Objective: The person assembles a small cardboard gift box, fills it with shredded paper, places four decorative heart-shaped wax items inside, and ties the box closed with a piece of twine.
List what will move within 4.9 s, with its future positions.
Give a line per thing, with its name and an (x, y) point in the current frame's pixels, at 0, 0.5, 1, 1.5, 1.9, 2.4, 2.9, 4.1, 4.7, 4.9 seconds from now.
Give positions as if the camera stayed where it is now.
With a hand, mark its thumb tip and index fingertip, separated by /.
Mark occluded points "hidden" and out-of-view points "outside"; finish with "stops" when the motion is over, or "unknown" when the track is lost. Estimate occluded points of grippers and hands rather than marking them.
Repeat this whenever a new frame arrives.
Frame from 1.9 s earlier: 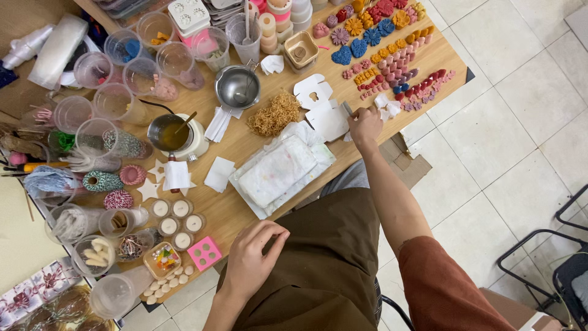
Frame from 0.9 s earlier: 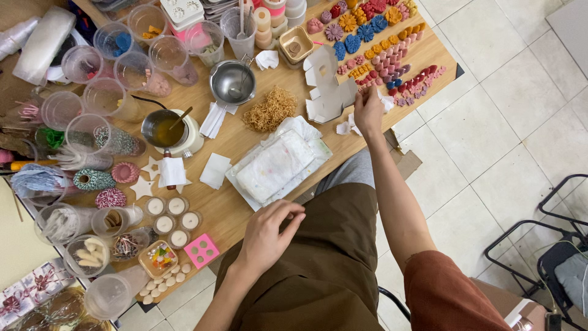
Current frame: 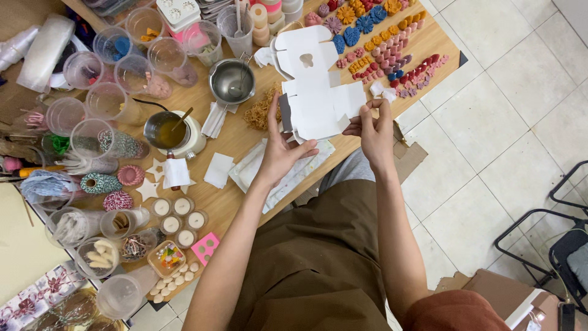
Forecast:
white cardboard gift box with cutout lid: (314, 90) (442, 73) (409, 130) (251, 140) (178, 182) (158, 185) (178, 184) (214, 189) (221, 185) (205, 183)
flat white cardboard box blank: hidden (304, 102) (336, 97) (309, 90) stops
left hand: (314, 142)/(276, 96) (312, 135)/(288, 102) (336, 112)/(320, 96) (279, 207)/(225, 140) (225, 225)/(145, 182) (197, 218)/(129, 190) (203, 219)/(161, 191) (234, 219)/(193, 186) (243, 212)/(203, 181) (239, 204)/(199, 180)
right hand: (365, 107)/(365, 107) (482, 118)/(481, 118) (457, 164)/(456, 163) (320, 144)/(319, 144) (249, 168)/(250, 168) (214, 213)/(221, 159) (219, 215)/(219, 158) (232, 186)/(235, 181) (236, 185)/(248, 178) (213, 203)/(211, 173)

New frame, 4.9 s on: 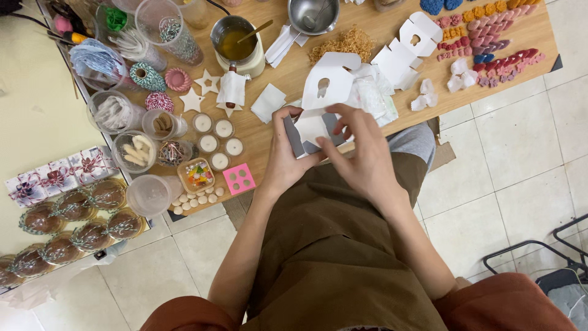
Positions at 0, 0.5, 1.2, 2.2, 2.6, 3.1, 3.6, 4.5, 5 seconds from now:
white cardboard gift box with cutout lid: (317, 117) (336, 119) (319, 112) (353, 125) (346, 130) (338, 118) stops
small tuft of tan shredded paper: hidden hidden hidden hidden hidden hidden (382, 54) (349, 115) (350, 136)
left hand: (329, 151)/(297, 112) (332, 159)/(315, 113) (316, 131)/(306, 105) (344, 129)/(335, 115) (336, 132)/(333, 110) (343, 138)/(324, 103) (325, 141)/(296, 112) (346, 128)/(343, 121) (332, 137)/(326, 124)
right hand: (322, 140)/(331, 108) (317, 142)/(319, 125) (342, 127)/(347, 107) (367, 109)/(388, 88) (364, 108)/(380, 94) (364, 69)/(372, 42) (381, 53)/(383, 52) (356, 121)/(354, 113) (361, 134)/(359, 131)

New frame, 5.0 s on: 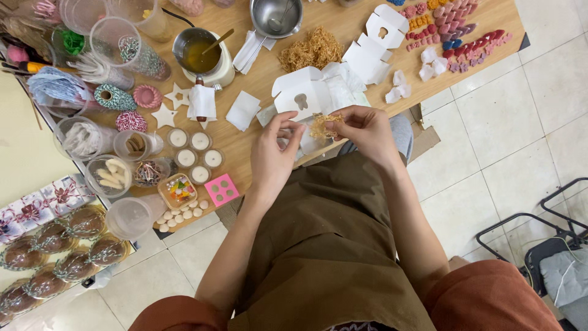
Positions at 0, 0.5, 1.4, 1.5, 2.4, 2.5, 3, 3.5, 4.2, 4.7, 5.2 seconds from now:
pile of tan shredded paper: (311, 51) (311, 51) (311, 51) (311, 51) (316, 46) (319, 45) (346, 22) (337, 43) (325, 58) (312, 55) (312, 55)
small tuft of tan shredded paper: (322, 126) (308, 134) (314, 136) (314, 136) (314, 136) (314, 136) (314, 136) (314, 136) (314, 136) (314, 136) hidden
larger tuft of tan shredded paper: hidden hidden hidden hidden hidden hidden hidden outside outside (339, 105) (327, 127)
left hand: (302, 129)/(296, 117) (289, 147)/(288, 139) (284, 142)/(284, 136) (282, 141)/(283, 135) (281, 124)/(281, 115) (288, 114)/(287, 97) (344, 34)/(349, 14) (338, 45)/(337, 35) (318, 56)/(333, 30) (289, 89)/(294, 79) (293, 151)/(291, 143)
right hand: (332, 123)/(331, 121) (305, 141)/(310, 128) (352, 59)/(351, 50) (341, 46)/(339, 34) (343, 22)/(348, 26) (347, 20)/(349, 22) outside outside outside (353, 110)/(350, 94) (338, 134)/(338, 123)

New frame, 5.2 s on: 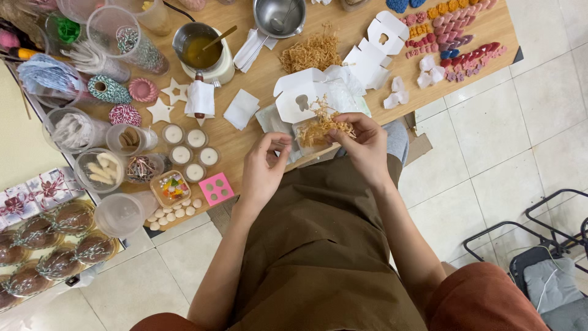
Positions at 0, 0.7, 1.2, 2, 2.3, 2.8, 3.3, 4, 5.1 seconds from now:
larger tuft of tan shredded paper: (323, 124) (320, 133) (316, 139) (311, 129) (313, 130) stops
left hand: (288, 148)/(287, 139) (301, 159)/(295, 147) (298, 157)/(294, 146) (316, 160)/(314, 138) (315, 161)/(308, 139) (309, 159)/(313, 138) (308, 154)/(313, 134) (301, 162)/(301, 141) (295, 142)/(306, 127)
right hand: (334, 132)/(335, 121) (331, 143)/(330, 132) (329, 153)/(322, 140) (326, 138)/(326, 123) (345, 127)/(343, 114) (333, 127)/(332, 120) (321, 136)/(326, 133) (335, 132)/(327, 123) (321, 140)/(319, 126)

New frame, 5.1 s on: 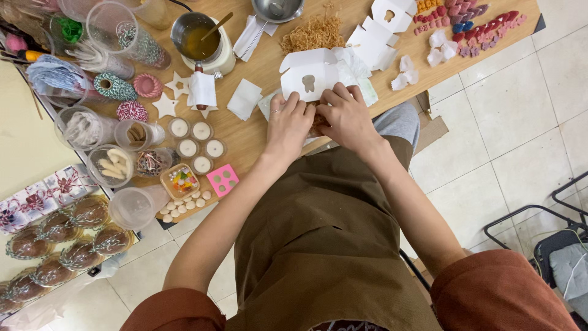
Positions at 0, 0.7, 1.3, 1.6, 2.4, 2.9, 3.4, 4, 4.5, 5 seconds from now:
left hand: (296, 130)/(305, 115) (311, 142)/(305, 133) (301, 143)/(301, 126) (300, 144)/(306, 123) (299, 147)/(300, 131) (303, 146)/(309, 127) (305, 146)/(307, 125) (304, 141)/(309, 116) (295, 144)/(300, 126) (291, 138)/(300, 126)
right hand: (321, 127)/(319, 112) (321, 122)/(315, 109) (319, 137)/(324, 125) (323, 135)/(325, 122) (317, 119)/(321, 114) (316, 117)/(329, 101) (323, 122)/(323, 117) (332, 115)/(331, 103) (317, 140)/(325, 117) (324, 148)/(318, 126)

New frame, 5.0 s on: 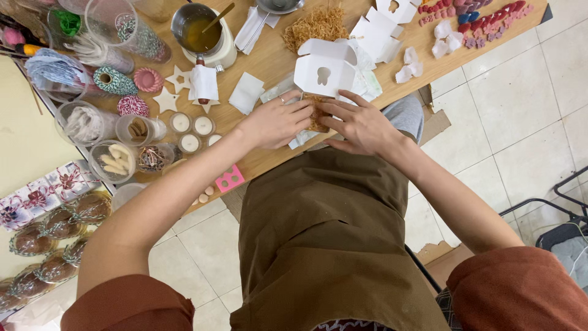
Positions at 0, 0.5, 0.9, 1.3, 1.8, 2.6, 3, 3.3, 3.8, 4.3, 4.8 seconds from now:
white heart-shaped wax piece: (403, 74) (403, 74) (403, 74) (403, 74) (403, 74) (398, 82) (373, 90) (309, 111) (308, 116) (332, 112) (332, 112)
left hand: (294, 131)/(303, 120) (299, 136)/(305, 123) (290, 139)/(304, 115) (294, 134)/(303, 127) (299, 132)/(308, 128) (321, 153)/(315, 129) (302, 137)/(285, 118) (300, 130)/(286, 112) (302, 130)/(286, 108) (347, 131)/(341, 107) (374, 141)/(374, 120)
right hand: (328, 142)/(321, 119) (329, 141)/(325, 122) (332, 140)/(328, 121) (326, 141)/(326, 130) (338, 139)/(338, 119) (401, 86)/(406, 94) (378, 91)/(377, 97) (317, 111)/(326, 115) (315, 118)/(329, 125) (390, 107)/(391, 119) (469, 96)/(465, 99)

